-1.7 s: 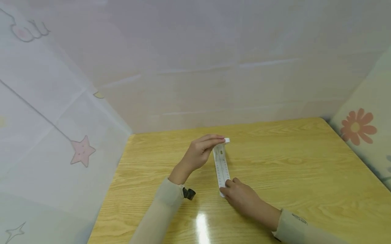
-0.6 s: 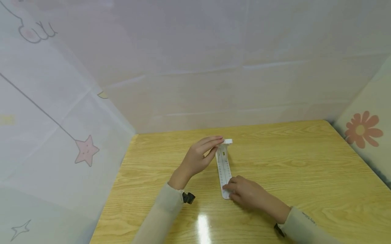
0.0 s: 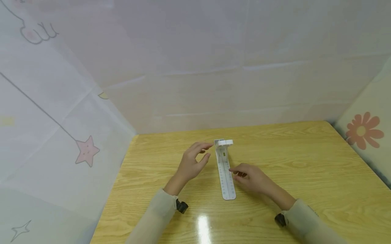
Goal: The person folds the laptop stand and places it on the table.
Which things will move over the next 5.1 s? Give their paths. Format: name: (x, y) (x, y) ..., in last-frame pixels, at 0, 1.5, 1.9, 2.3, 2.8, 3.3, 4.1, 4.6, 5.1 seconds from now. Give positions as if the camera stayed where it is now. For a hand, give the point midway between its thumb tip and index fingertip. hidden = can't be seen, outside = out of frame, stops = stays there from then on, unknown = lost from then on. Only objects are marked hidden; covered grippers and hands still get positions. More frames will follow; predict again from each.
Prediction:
left hand: (207, 150) (212, 156) (212, 156) (213, 155) (214, 155) (214, 154) (214, 152) (213, 150) (212, 146)
right hand: (227, 175) (226, 155) (225, 155) (224, 154) (222, 155) (222, 154) (221, 151) (222, 151) (222, 148)

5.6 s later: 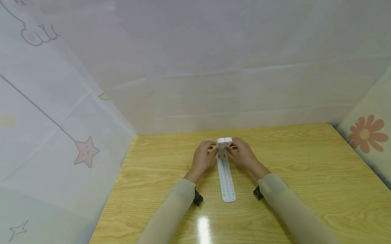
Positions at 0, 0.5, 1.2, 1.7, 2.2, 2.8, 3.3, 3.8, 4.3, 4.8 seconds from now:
left hand: (213, 147) (214, 150) (214, 154) (214, 155) (214, 159) (214, 161) (214, 163) stops
right hand: (220, 147) (220, 150) (221, 153) (221, 153) (221, 158) (220, 160) (220, 161) (221, 165) stops

